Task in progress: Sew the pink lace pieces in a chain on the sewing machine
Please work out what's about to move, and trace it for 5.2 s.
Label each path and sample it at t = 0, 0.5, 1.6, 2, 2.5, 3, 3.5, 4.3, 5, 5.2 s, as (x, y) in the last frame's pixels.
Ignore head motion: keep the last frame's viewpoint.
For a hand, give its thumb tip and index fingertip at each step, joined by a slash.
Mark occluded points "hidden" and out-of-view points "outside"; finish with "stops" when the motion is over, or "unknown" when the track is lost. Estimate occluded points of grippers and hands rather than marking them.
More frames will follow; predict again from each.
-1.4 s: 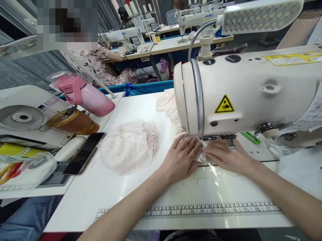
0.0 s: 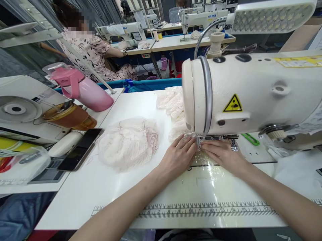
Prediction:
pink lace piece: (189, 142) (187, 140) (187, 140) (186, 139) (186, 138) (186, 137) (186, 137) (184, 135) (179, 132) (179, 132)
left hand: (193, 152)/(197, 146) (196, 153)/(201, 144) (197, 152)/(202, 143) (197, 152)/(202, 143) (197, 152)/(202, 143) (197, 150)/(199, 140) (197, 151)/(201, 141) (197, 151)/(199, 139) (160, 142)/(161, 134) (134, 146)/(136, 140)
right hand: (207, 150)/(199, 149) (208, 145)/(201, 142) (210, 148)/(203, 144) (212, 148)/(204, 143) (211, 148)/(204, 143) (207, 147)/(203, 143) (208, 149)/(202, 142) (209, 148)/(203, 140) (211, 146)/(209, 140) (211, 145)/(209, 140)

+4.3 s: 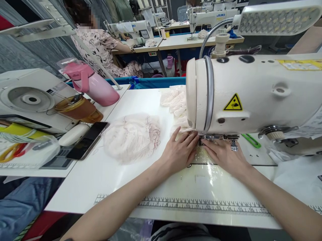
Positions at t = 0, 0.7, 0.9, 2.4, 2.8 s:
pink lace piece: (131, 139) (131, 139) (135, 135) hidden (190, 182)
left hand: (197, 149)/(200, 138) (161, 138)/(163, 130) (136, 140)/(139, 135) unknown
right hand: (209, 147)/(203, 139) (211, 145)/(210, 139) (211, 144)/(210, 139) (215, 145)/(210, 142) (211, 148)/(201, 147)

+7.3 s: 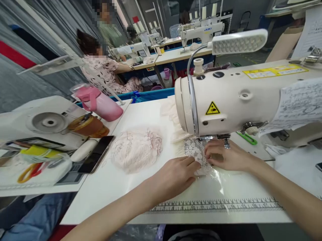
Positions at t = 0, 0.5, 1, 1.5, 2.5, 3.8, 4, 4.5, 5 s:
pink lace piece: (195, 158) (192, 151) (192, 153) (193, 151) (194, 152) (194, 150) stops
left hand: (195, 176)/(199, 172) (202, 164)/(198, 168) (191, 164)/(197, 165) (191, 162)/(198, 162) (202, 167)/(201, 147) (187, 157)/(195, 152) (188, 157)/(197, 148) (195, 159)/(201, 146) (196, 158)/(202, 145)
right hand: (211, 158)/(210, 162) (209, 163)/(206, 160) (210, 163)/(205, 160) (205, 160)/(201, 161) (207, 153)/(205, 157) (205, 152)/(200, 156) (206, 152)/(200, 155) (211, 147)/(204, 151) (210, 146)/(203, 148)

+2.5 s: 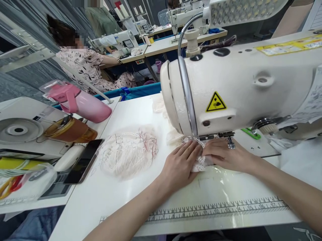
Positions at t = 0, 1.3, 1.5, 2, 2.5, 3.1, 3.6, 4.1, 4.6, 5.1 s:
pink lace piece: (193, 153) (193, 151) (194, 151) (194, 150) (193, 148) (190, 146) stops
left hand: (202, 168)/(201, 146) (185, 159)/(194, 152) (187, 159)/(196, 147) (195, 160)/(200, 145) (196, 159)/(201, 144) (196, 158)/(201, 152) (190, 158)/(196, 155) (187, 159)/(197, 144) (192, 159)/(197, 145) (196, 158)/(199, 144)
right hand: (207, 153)/(205, 158) (205, 152)/(199, 156) (206, 152)/(200, 155) (211, 146)/(204, 150) (210, 145)/(203, 147) (209, 146)/(200, 146) (204, 150)/(200, 150) (205, 154)/(199, 159) (206, 153)/(201, 156) (209, 148)/(204, 150)

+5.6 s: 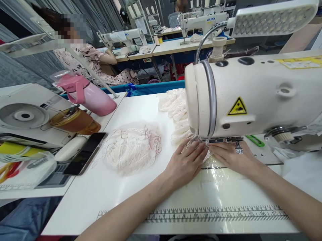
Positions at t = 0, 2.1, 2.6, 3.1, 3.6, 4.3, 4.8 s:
pink lace piece: (195, 147) (191, 142) (191, 144) (190, 143) (189, 142) (184, 133) (184, 133)
pink lace piece: (132, 149) (132, 149) (132, 149) (132, 149) (132, 149) (132, 149) (144, 151)
left hand: (202, 162)/(209, 150) (201, 157)/(203, 145) (201, 157)/(205, 148) (202, 156)/(202, 145) (201, 155)/(202, 143) (169, 150)/(171, 135) (158, 163)/(169, 153)

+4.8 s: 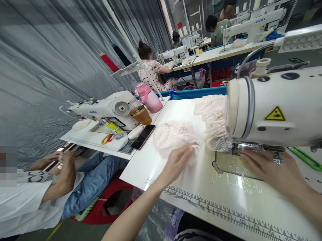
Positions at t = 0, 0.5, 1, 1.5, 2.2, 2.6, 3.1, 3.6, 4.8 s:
pink lace piece: (180, 142) (233, 189) (228, 169) (228, 166) (225, 161) (222, 155) (226, 157) (228, 156) (229, 155)
left hand: (192, 151)/(201, 146) (236, 182)/(241, 173) (232, 163)/(238, 152) (230, 158)/(237, 149) (231, 165)/(234, 152) (208, 164)/(214, 163) (220, 151)/(225, 157) (223, 160)/(237, 152) (226, 160)/(238, 151)
right hand: (253, 156)/(243, 153) (250, 160)/(237, 160) (254, 155)/(242, 155) (248, 159)/(236, 154) (251, 156)/(241, 154) (251, 160)/(237, 156) (245, 159)/(236, 154) (244, 159)/(235, 160) (248, 155)/(239, 155)

